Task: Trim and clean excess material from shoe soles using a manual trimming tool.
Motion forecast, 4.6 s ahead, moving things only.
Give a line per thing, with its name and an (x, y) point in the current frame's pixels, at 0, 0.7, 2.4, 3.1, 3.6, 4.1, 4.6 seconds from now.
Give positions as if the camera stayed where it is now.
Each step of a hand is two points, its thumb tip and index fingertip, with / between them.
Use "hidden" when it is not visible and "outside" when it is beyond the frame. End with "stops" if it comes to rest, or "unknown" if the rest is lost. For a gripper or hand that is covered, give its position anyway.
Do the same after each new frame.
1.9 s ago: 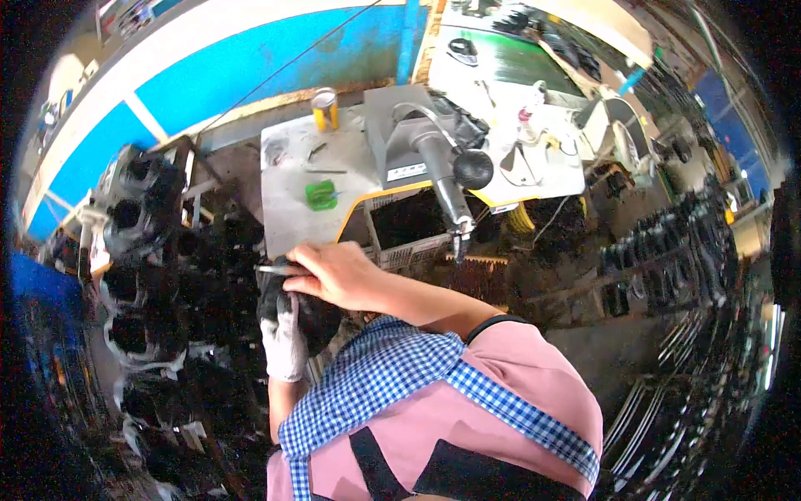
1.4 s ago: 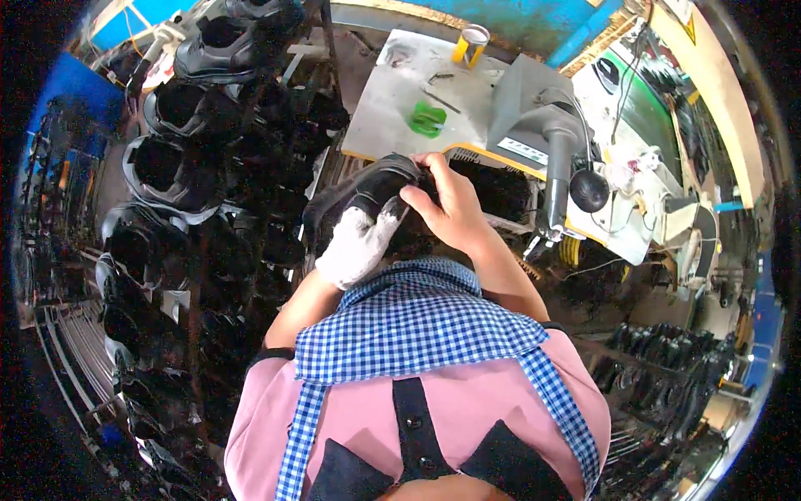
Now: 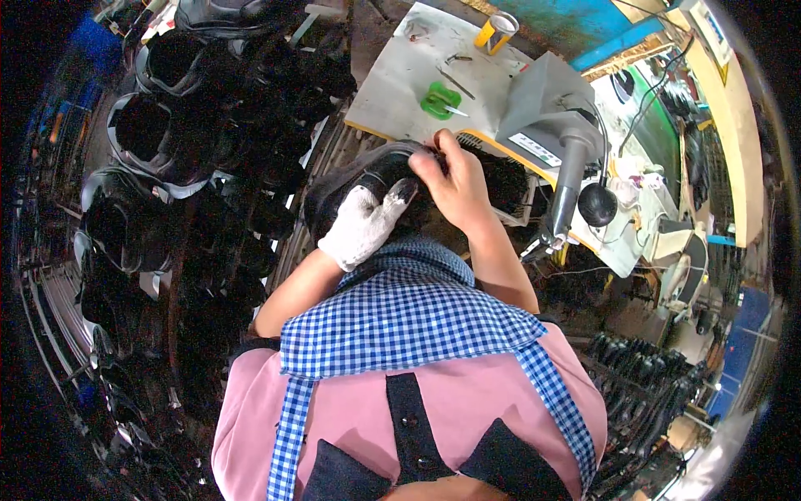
trimming knife with yellow handle: (434, 153) (425, 160) (431, 176) (421, 172) (440, 166) (440, 181) (496, 181)
black leather shoe: (363, 185) (349, 172) (389, 175) (376, 171) (375, 164) (372, 166) (396, 180)
left hand: (405, 194)/(408, 167) (399, 191)/(402, 173) (409, 183)/(406, 175) (411, 185)/(403, 180) (400, 182)/(393, 170) (407, 188)/(394, 177) (402, 178)/(399, 158)
right hand: (412, 154)/(428, 151) (413, 173)/(437, 179) (418, 195)/(437, 187) (424, 191)/(436, 196) (419, 179)/(415, 189) (419, 192)/(416, 205) (478, 196)/(485, 187)

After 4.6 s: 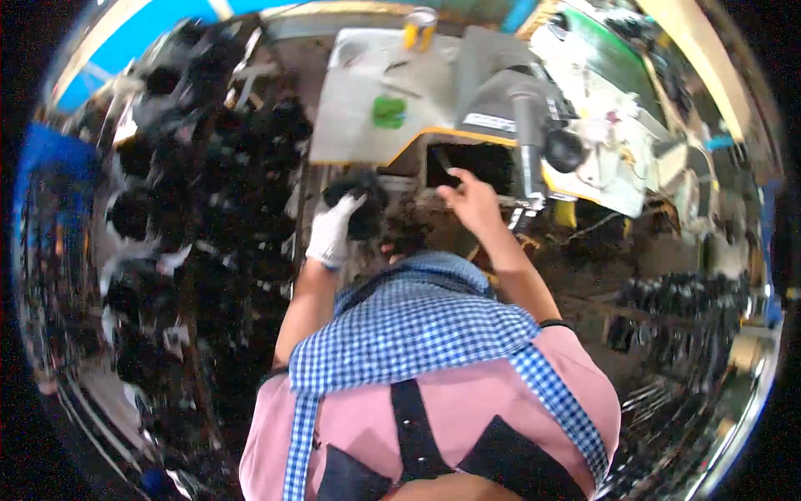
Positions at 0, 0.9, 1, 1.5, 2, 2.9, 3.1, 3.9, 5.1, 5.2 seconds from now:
trimming knife with yellow handle: (449, 169) hidden hidden hidden (358, 244) (387, 198) (406, 190) hidden hidden hidden
black leather shoe: (355, 203) (343, 194) (341, 199) (311, 231) (323, 258) (322, 258) (314, 224) (359, 187) (264, 136) (258, 128)
left hand: (358, 199)/(353, 183) (280, 185)/(253, 162) (270, 177)/(250, 155) (297, 202)/(283, 158) (342, 237)/(345, 188) (327, 236)/(333, 189) (285, 192)/(279, 152) (282, 173)/(289, 168) (255, 157)/(237, 141) (251, 153)/(234, 141)
right hand: (436, 190)/(443, 178) (430, 225)/(402, 221) (439, 235)/(416, 221) (393, 183)/(381, 168) (378, 211)/(364, 208) (389, 211)/(387, 196) (401, 212)/(405, 181) (425, 205)/(429, 183) (290, 133)/(296, 112) (284, 132)/(287, 110)

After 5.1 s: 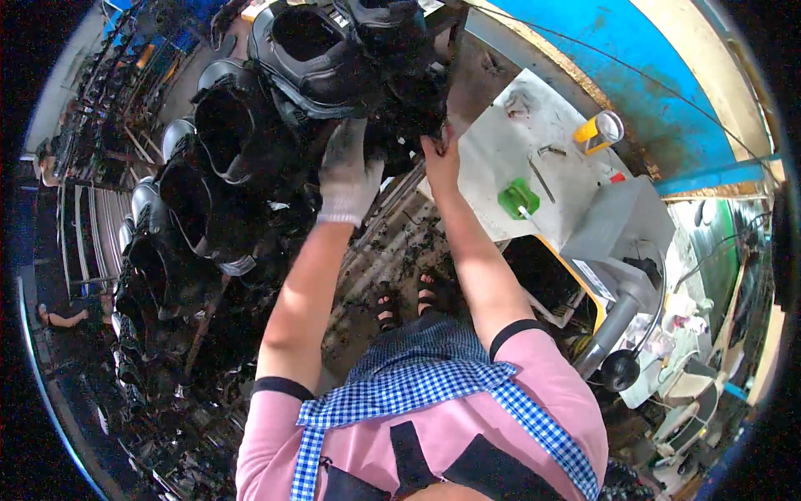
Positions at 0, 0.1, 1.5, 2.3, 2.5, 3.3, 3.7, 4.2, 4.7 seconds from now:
trimming knife with yellow handle: hidden hidden (496, 247) (450, 303) (436, 318) (473, 355) (506, 377) (531, 359) (510, 358)
black leather shoe: (398, 132) (397, 115) hidden hidden hidden hidden hidden hidden hidden
black leather shoe: hidden hidden (426, 244) (367, 311) (368, 292) (423, 344) (441, 352) (438, 358) (429, 328)
left hand: (375, 158)/(366, 127) (373, 144)/(363, 117) (420, 246)/(441, 221) (401, 328)/(420, 297) (409, 301)/(424, 294) (421, 335)/(444, 322) (436, 342)/(461, 332) (428, 366)/(449, 338) (443, 351)/(447, 344)
right hand: (424, 139)/(444, 122) (419, 134)/(437, 113) (462, 245)/(484, 204) (451, 300)/(450, 299) (453, 312)/(453, 303) (487, 358)/(486, 369) (532, 384)/(524, 399) (492, 358)/(486, 361) (471, 364)/(503, 340)

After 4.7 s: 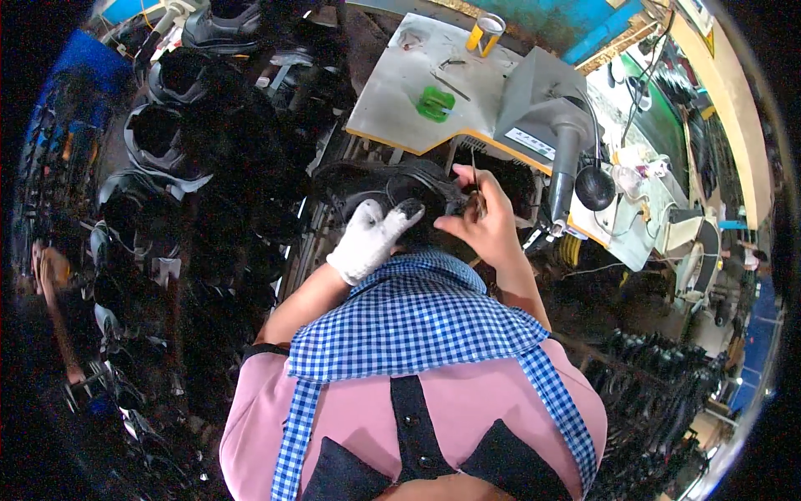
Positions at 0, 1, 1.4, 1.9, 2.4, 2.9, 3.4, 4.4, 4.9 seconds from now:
trimming knife with yellow handle: (476, 185) hidden hidden (383, 136) (366, 151) (372, 148) (390, 153) hidden hidden
black leather shoe: (390, 194) (396, 166) (383, 169) (331, 200) (332, 199) (339, 199) (336, 201) (376, 133) (445, 152)
left hand: (413, 212)/(416, 212) (337, 139)/(308, 101) (329, 144)/(307, 101) (355, 176)/(362, 122) (342, 176)/(345, 129) (347, 178)/(346, 129) (347, 179)/(345, 129) (291, 88)/(309, 77) (389, 222)/(380, 177)
right hand: (444, 209)/(460, 171) (445, 179)/(415, 180) (436, 180)/(427, 183) (391, 153)/(385, 128) (402, 168)/(372, 145) (409, 171)/(376, 151) (434, 172)/(401, 153) (460, 198)/(473, 152) (477, 143)/(512, 115)

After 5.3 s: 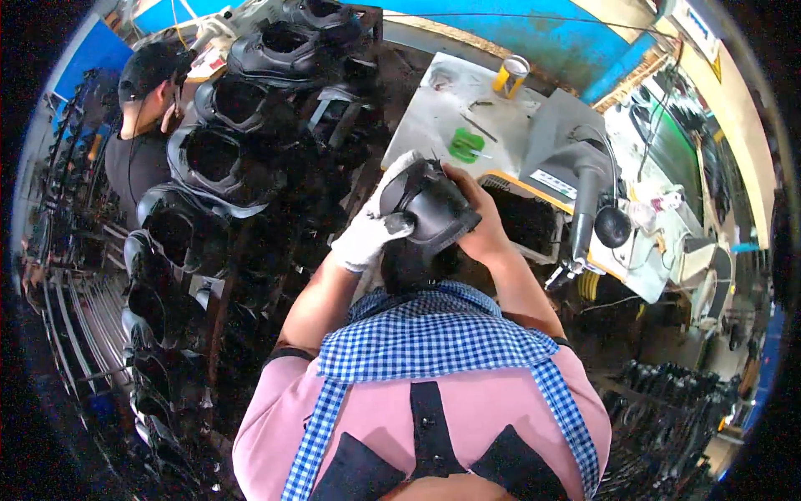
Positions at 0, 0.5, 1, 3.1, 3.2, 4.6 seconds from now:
trimming knife with yellow handle: hidden (447, 194) (442, 187) (483, 164) (490, 163) (550, 201)
black leather shoe: (423, 223) (415, 229) (414, 226) (433, 243) (432, 244) (438, 204)
left hand: (416, 229)/(413, 157) (409, 229)/(400, 158) (407, 228)/(396, 158) (425, 249)/(425, 179) (425, 249)/(425, 179) (336, 198)/(372, 194)
right hand: (439, 209)/(441, 164) (481, 216)/(463, 197) (471, 209)/(456, 192) (466, 195)/(463, 192) (470, 195)/(465, 192) (503, 215)/(510, 198)

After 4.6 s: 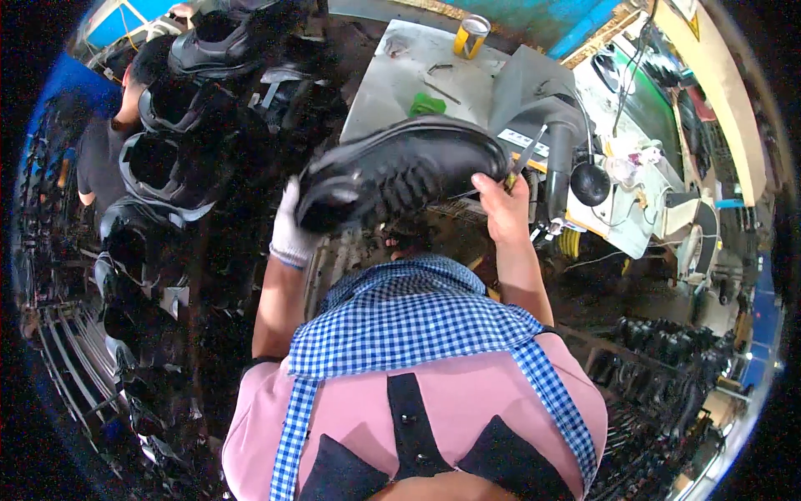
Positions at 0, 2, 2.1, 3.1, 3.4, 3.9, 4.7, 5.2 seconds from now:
trimming knife with yellow handle: (522, 160) (338, 104) (336, 102) (337, 123) (353, 137) (383, 164) (463, 164) (409, 181)
black leather shoe: (400, 173) (297, 105) (296, 104) hidden hidden hidden hidden hidden
black leather shoe: hidden hidden hidden (285, 144) (287, 147) (320, 156) (408, 188) (386, 176)
left hand: (294, 179)/(332, 170) (274, 179)/(260, 166) (272, 176)/(258, 163) (283, 202)/(251, 177) (270, 225)/(260, 193) (283, 206)/(263, 175) (400, 193)/(408, 185) (391, 206)/(394, 188)
right hand: (471, 178)/(478, 160) (335, 124)/(332, 114) (329, 119)/(326, 108) (316, 161)/(325, 124) (318, 145)/(327, 142) (378, 172)/(373, 162) (435, 190)/(446, 154) (427, 181)/(425, 172)

